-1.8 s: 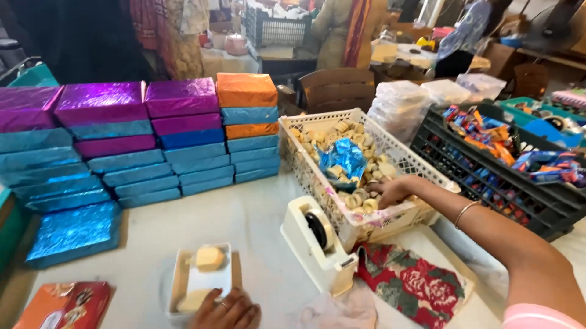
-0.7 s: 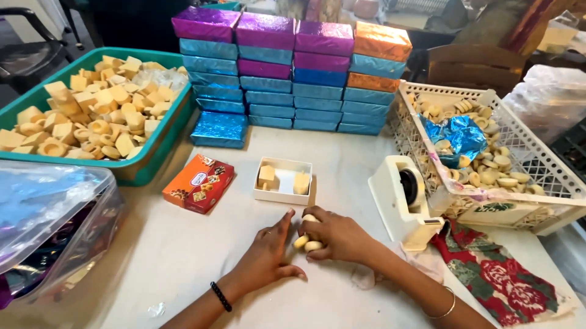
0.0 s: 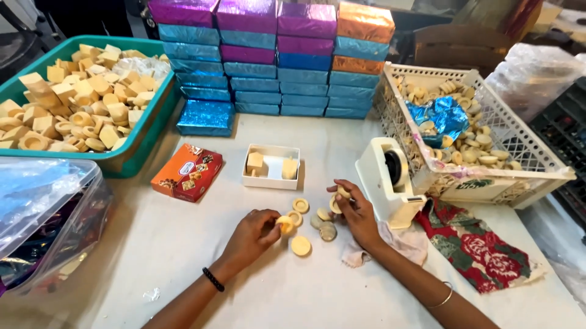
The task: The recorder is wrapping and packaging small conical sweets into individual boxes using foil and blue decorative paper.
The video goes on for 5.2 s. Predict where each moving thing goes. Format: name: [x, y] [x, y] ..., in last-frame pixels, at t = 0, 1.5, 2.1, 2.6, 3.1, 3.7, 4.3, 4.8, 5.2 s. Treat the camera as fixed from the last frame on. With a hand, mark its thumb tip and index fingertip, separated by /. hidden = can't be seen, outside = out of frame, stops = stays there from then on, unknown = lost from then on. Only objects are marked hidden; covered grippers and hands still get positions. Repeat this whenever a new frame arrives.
cream domed round piece: hidden hidden [357, 188] [327, 199] stops
greyish round piece: [317, 221] [317, 221] [317, 221] [317, 221] [317, 221] [307, 236] stops
yellowish round piece: [300, 246] [300, 246] [300, 246] [300, 246] [300, 246] [295, 257] [291, 255] [303, 267] [300, 265]
yellow domed round piece: [285, 224] hidden hidden hidden hidden hidden [273, 229] stops
left hand: [279, 228]/[279, 217] [285, 241]/[288, 218] [285, 242]/[288, 217] [285, 243]/[289, 219] [285, 243]/[288, 224] [289, 248]/[294, 226] [292, 265]/[296, 252] [297, 279]/[303, 266] [285, 240]/[286, 216]
right hand: [338, 195]/[334, 183] [336, 199]/[340, 177] [351, 193]/[364, 179] [342, 198]/[338, 194] [322, 219]/[318, 208] [320, 223]/[315, 215] [308, 248]/[308, 231] [310, 246]/[306, 237] [320, 242]/[313, 233]

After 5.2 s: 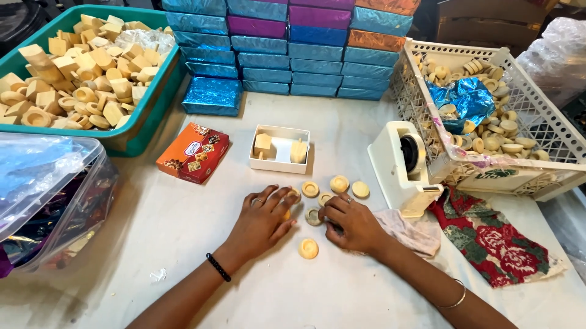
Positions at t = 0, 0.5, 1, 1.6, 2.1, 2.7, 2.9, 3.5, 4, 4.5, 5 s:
pale pink cloth: [405, 234] [405, 234] [405, 234] [405, 234] [405, 234] [405, 234] [405, 234] [390, 253] [348, 245] [301, 264] [252, 295]
cream domed round piece: [340, 184] [340, 184] [337, 182] [318, 181] stops
cream domed round piece: [361, 189] [361, 189] hidden hidden [359, 192] [353, 203] stops
left hand: [294, 224]/[295, 199] [293, 224]/[293, 195] [292, 225]/[293, 197] [291, 225]/[292, 196] [288, 223]/[291, 196] [291, 227]/[279, 214] [292, 229]/[281, 215] [300, 240]/[309, 214] [299, 234]/[303, 209] [306, 241]/[312, 213] [296, 239]/[306, 209]
right hand: [330, 227]/[323, 217] [338, 214]/[335, 208] [342, 193]/[340, 183] [339, 192]/[337, 182] [356, 202]/[353, 184] [355, 212]/[351, 198] [357, 212]/[354, 197] [360, 239]/[357, 233] [332, 219]/[321, 209] [332, 218]/[323, 208] [318, 236]/[313, 234]

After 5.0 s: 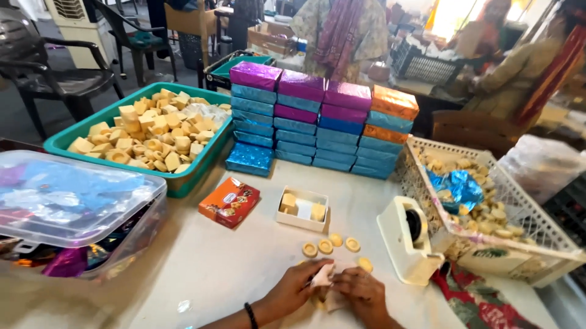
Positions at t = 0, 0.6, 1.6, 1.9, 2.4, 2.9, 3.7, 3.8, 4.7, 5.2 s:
pale pink cloth: [326, 278] [334, 286] [371, 285] [370, 284] [385, 288] [392, 288] [378, 279] [378, 279] [367, 261] [357, 271]
cream hollow round piece: hidden hidden [331, 278] [330, 276] [321, 272] [307, 234] [300, 199] [299, 199] [312, 200] [312, 200]
left hand: [318, 287]/[330, 259] [314, 290]/[326, 272] [321, 288]/[325, 268] [322, 285]/[327, 264] [317, 284]/[318, 259] [305, 241]/[304, 223] [296, 204]/[298, 196] [295, 204]/[299, 195] [316, 264]/[324, 249] [322, 286]/[331, 266]
right hand: [337, 288]/[333, 284] [330, 297]/[324, 283] [329, 279]/[327, 276] [335, 281]/[328, 276] [326, 293]/[322, 281] [322, 294]/[316, 280] [320, 294]/[314, 279] [321, 294]/[314, 279] [342, 268]/[339, 259] [339, 273]/[336, 259]

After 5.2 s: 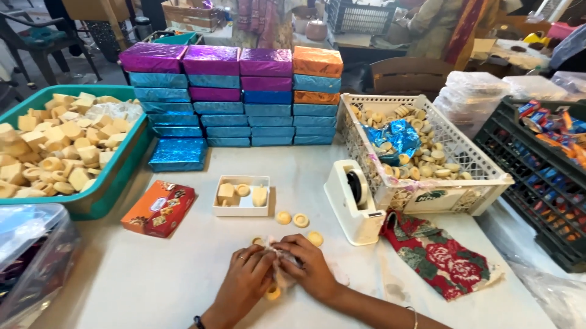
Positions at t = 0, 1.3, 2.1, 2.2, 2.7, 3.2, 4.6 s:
pale pink cloth: [282, 260] [286, 263] [281, 256] [281, 256] [290, 267] [284, 274] [303, 263]
cream hollow round piece: hidden hidden [281, 263] [281, 263] [277, 259] [269, 252] [234, 197]
left hand: [270, 275]/[274, 253] [279, 278]/[284, 259] [281, 271]/[278, 250] [282, 272]/[278, 253] [281, 274]/[273, 253] [271, 263]/[272, 250] [243, 202]/[242, 199]
right hand: [284, 258]/[278, 245] [286, 262]/[279, 251] [292, 261]/[287, 248] [292, 262]/[286, 249] [288, 262]/[286, 257] [293, 274]/[283, 265] [279, 290]/[260, 277]

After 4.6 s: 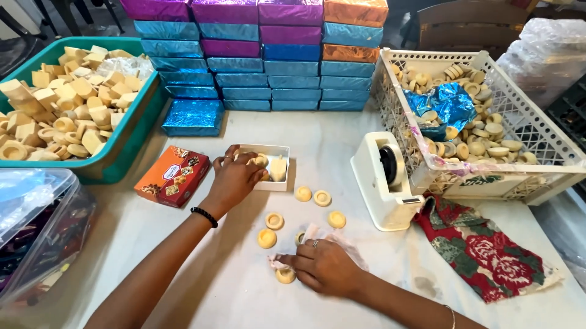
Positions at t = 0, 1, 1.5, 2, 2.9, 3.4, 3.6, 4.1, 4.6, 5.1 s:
pale pink cloth: [325, 245] [327, 243] [299, 234] [315, 237] [315, 233] [324, 240] [324, 239] [318, 239] stops
cream hollow round piece: [322, 197] [322, 197] [315, 204] [289, 240] [284, 239] [287, 243] [289, 245] [292, 249] stops
left hand: [262, 174]/[261, 170] [289, 195]/[290, 182] [312, 216]/[322, 198] [285, 261]/[294, 221] [282, 240]/[299, 232] [288, 257]/[296, 229] [289, 257]/[297, 230] [293, 257]/[300, 240] [290, 249]/[301, 249] [295, 265]/[298, 239]
right hand: [298, 271]/[278, 256] [300, 269]/[283, 255] [314, 247]/[303, 230] [306, 261]/[289, 246] [313, 253]/[298, 243] [309, 268]/[299, 256] [307, 269]/[300, 255] [304, 266]/[307, 261] stops

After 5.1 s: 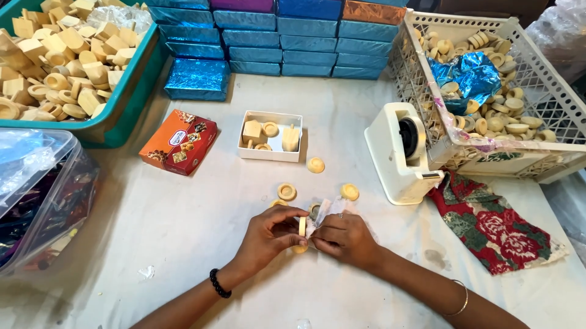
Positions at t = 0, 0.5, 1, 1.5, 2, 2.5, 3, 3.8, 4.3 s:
pale pink cloth: [328, 217] [328, 217] [327, 218] [323, 231] [317, 223] [318, 221] [322, 218] stops
left hand: [304, 240]/[307, 216] [305, 243]/[308, 218] [302, 241]/[306, 215] [308, 240]/[304, 213] [302, 228]/[310, 226] [313, 247]/[314, 223] [313, 244]/[306, 205] [304, 232]/[302, 201] [304, 231]/[306, 213]
right hand: [315, 241]/[317, 237] [314, 243]/[319, 241] [316, 242]/[317, 236] [322, 233]/[316, 227] [323, 232]/[323, 226] [319, 229]/[321, 224] [320, 224]/[319, 215] stops

